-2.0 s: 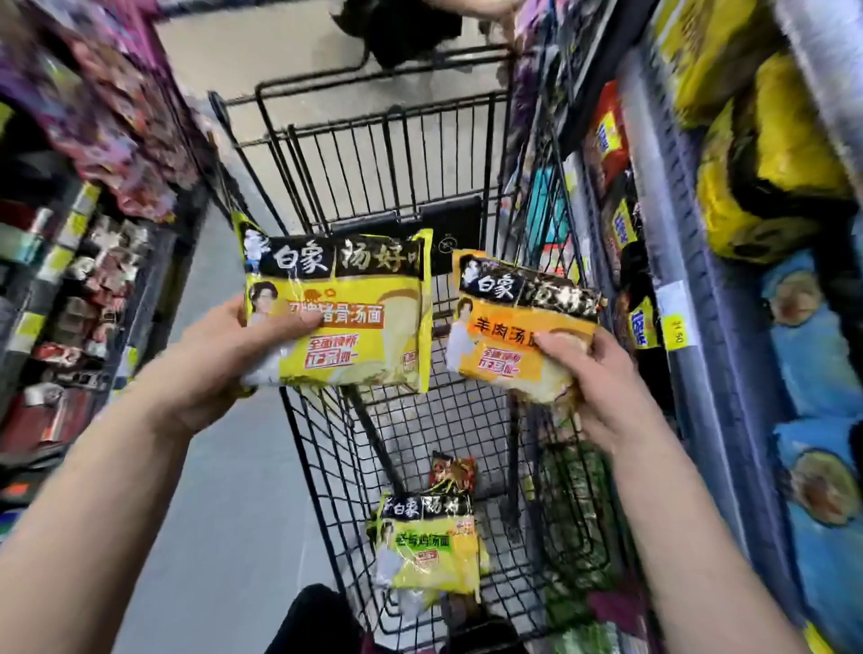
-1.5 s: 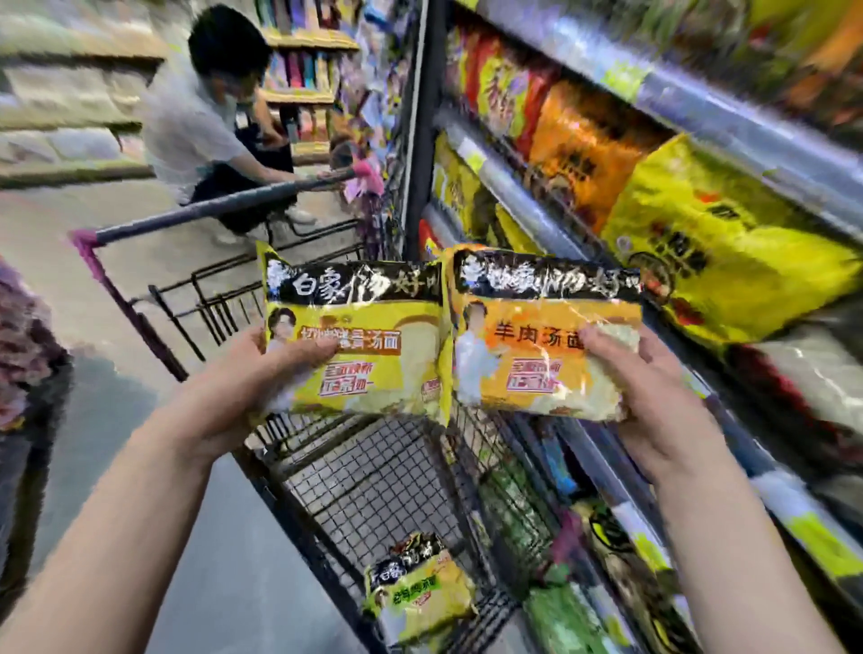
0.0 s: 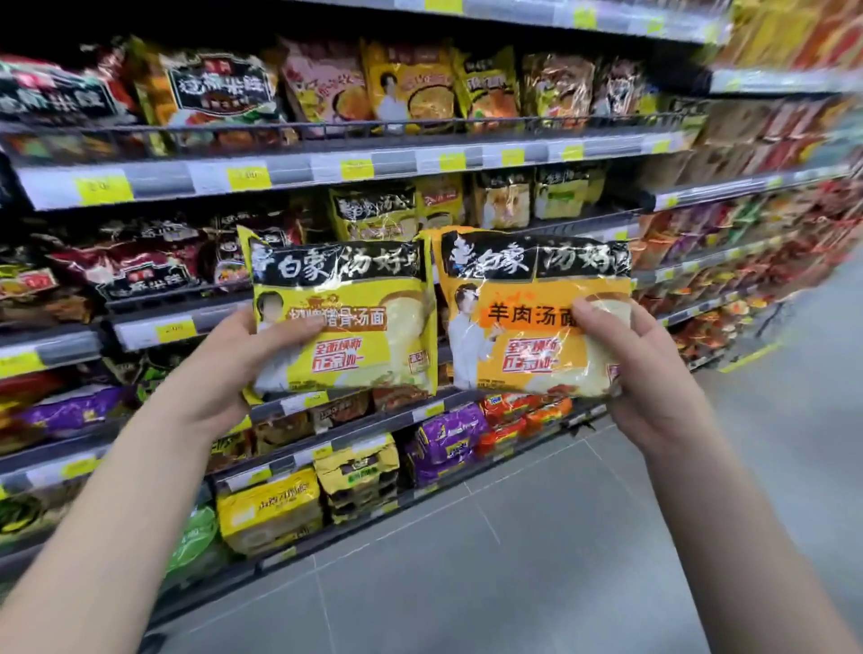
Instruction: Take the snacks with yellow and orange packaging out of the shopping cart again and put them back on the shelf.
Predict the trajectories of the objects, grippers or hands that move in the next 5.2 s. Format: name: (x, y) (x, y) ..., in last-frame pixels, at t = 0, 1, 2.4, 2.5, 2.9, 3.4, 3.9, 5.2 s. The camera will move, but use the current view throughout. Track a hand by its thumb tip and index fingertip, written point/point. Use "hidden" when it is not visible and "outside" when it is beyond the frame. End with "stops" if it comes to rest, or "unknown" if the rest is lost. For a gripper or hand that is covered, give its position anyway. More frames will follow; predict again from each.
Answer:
yellow pork bone noodle packet: (343, 314) (392, 247) (375, 221) stops
orange mutton noodle packet: (534, 313) (503, 233) (490, 253) (488, 253) (491, 250) (490, 244) (515, 227) (518, 201)
left hand: (320, 342)/(288, 290) (406, 240)/(366, 248) (382, 227)/(349, 223) (388, 228)/(358, 226) (383, 231)/(350, 232) (380, 224)/(341, 221) (477, 214)/(454, 205) (505, 211)/(477, 203)
right hand: (573, 311)/(566, 296) (521, 229)/(521, 230) (505, 248)/(498, 250) (503, 246)/(496, 250) (504, 243)/(498, 247) (504, 233)/(495, 246) (531, 222)/(523, 225) (536, 193)/(528, 193)

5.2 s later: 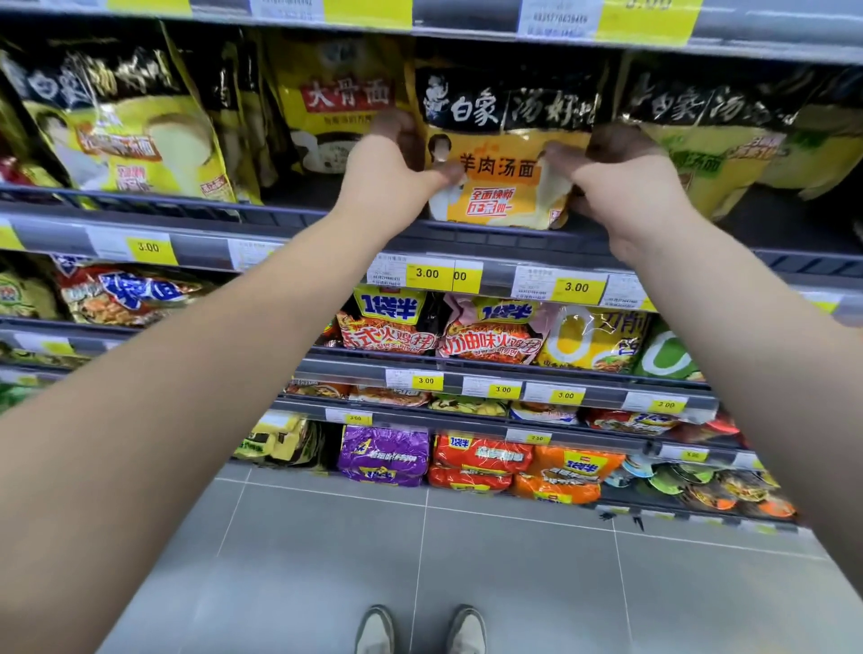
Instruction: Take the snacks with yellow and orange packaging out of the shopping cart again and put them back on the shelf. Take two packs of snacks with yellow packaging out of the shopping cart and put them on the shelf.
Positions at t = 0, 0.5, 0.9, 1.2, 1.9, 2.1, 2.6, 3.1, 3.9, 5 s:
left hand: (459, 165)/(414, 131) (470, 171)/(421, 141) (399, 205)/(349, 156) (122, 240)/(86, 186) outside outside outside outside outside outside
right hand: (539, 139)/(562, 134) (560, 171)/(589, 152) (437, 222)/(450, 183) (164, 261)/(165, 185) outside outside outside outside outside outside

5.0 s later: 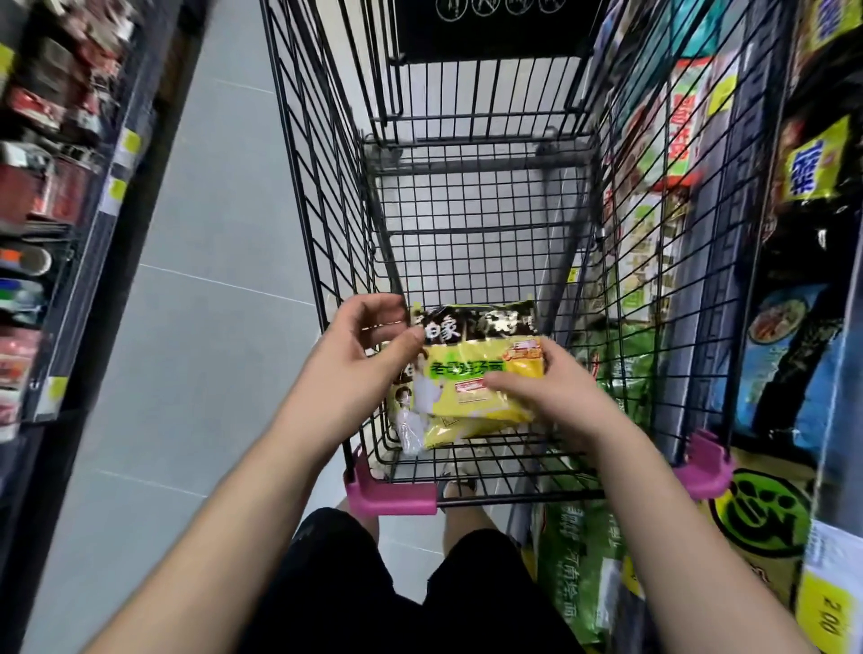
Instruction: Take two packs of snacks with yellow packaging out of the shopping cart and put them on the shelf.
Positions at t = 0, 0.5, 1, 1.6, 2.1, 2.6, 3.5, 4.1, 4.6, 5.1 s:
yellow chicken noodle packet: (477, 361) (583, 335) (613, 332) (623, 324) (745, 281) outside hidden hidden hidden hidden
yellow chicken noodle packet: (429, 421) (455, 391) (451, 384) (456, 385) (472, 274) hidden hidden hidden hidden hidden
left hand: (415, 330)/(403, 302) (430, 370)/(390, 346) (448, 409)/(385, 365) (476, 404)/(414, 369) (441, 282)/(426, 263) unknown
right hand: (484, 379)/(509, 353) (610, 382)/(586, 338) (650, 376)/(618, 332) (649, 360)/(630, 322) outside/(742, 277) outside unknown

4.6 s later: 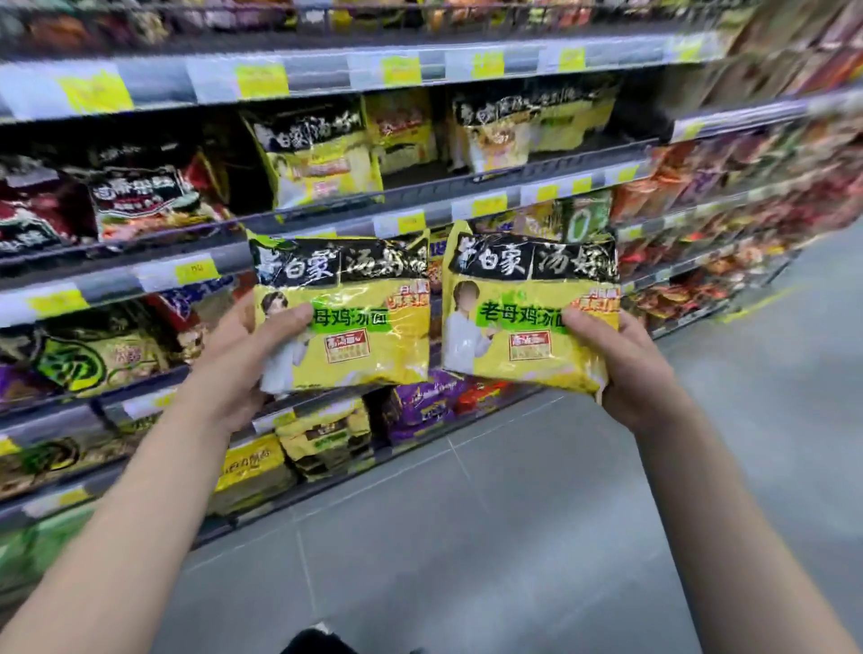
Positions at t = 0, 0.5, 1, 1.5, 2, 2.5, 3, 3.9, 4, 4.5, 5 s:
yellow chicken noodle packet: (530, 310) (586, 265) (617, 203) (699, 168) (695, 142) (670, 142) (662, 135) (595, 109) (589, 108) (578, 121) (591, 113)
yellow chicken noodle packet: (343, 312) (434, 248) (510, 180) (587, 156) (600, 131) (572, 114) (559, 121) hidden hidden hidden hidden
left hand: (317, 292)/(298, 280) (426, 233)/(362, 222) (507, 172)/(484, 172) (601, 135)/(529, 140) (598, 134)/(580, 130) (583, 99)/(528, 106) (557, 117)/(522, 112) (588, 118)/(560, 106) (581, 119)/(554, 108) (568, 139)/(536, 142) (581, 135)/(546, 121)
right hand: (558, 321)/(541, 306) (618, 269)/(600, 265) (641, 203)/(626, 206) (724, 166)/(704, 169) (717, 137)/(699, 142) (688, 137)/(676, 140) (679, 131)/(667, 135) (603, 110)/(596, 114) (601, 101)/(593, 106) (596, 119)/(598, 117) (614, 123)/(623, 117)

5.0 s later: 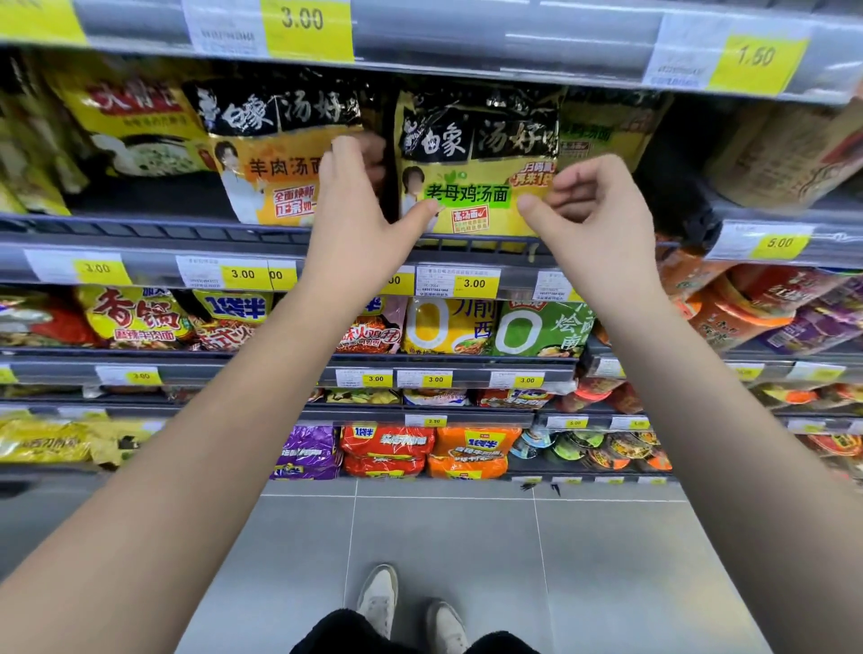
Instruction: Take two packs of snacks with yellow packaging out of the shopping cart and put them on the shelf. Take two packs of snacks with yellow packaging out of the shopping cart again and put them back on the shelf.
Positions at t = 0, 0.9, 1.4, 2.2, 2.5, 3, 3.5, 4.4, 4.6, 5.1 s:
left hand: (440, 203)/(381, 156) outside unknown
right hand: (523, 196)/(557, 188) outside unknown

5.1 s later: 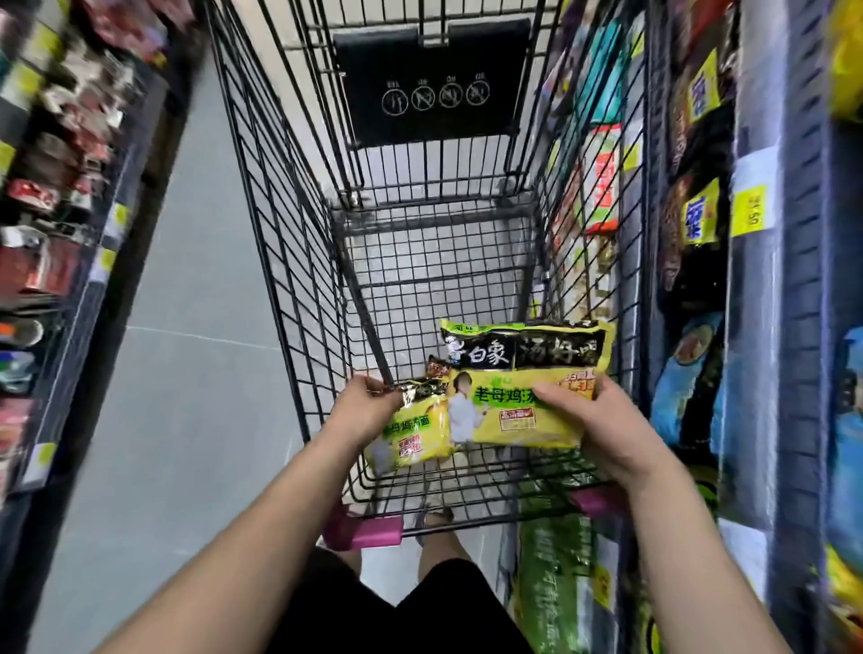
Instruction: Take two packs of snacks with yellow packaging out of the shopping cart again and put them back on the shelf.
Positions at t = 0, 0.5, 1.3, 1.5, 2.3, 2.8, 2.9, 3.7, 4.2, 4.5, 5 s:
yellow chicken noodle packet: (523, 384) (571, 382) (599, 391) (603, 387) (804, 317) hidden hidden hidden hidden hidden hidden
yellow chicken noodle packet: (411, 426) (412, 416) (431, 418) (433, 410) (434, 190) hidden hidden hidden hidden hidden hidden
left hand: (400, 394)/(383, 394) (413, 422)/(363, 408) (424, 425)/(398, 430) (420, 417)/(404, 429) (376, 182)/(393, 189) unknown
right hand: (530, 396)/(537, 374) (594, 400)/(585, 374) (622, 411)/(607, 382) (623, 398)/(615, 375) outside/(799, 287) unknown

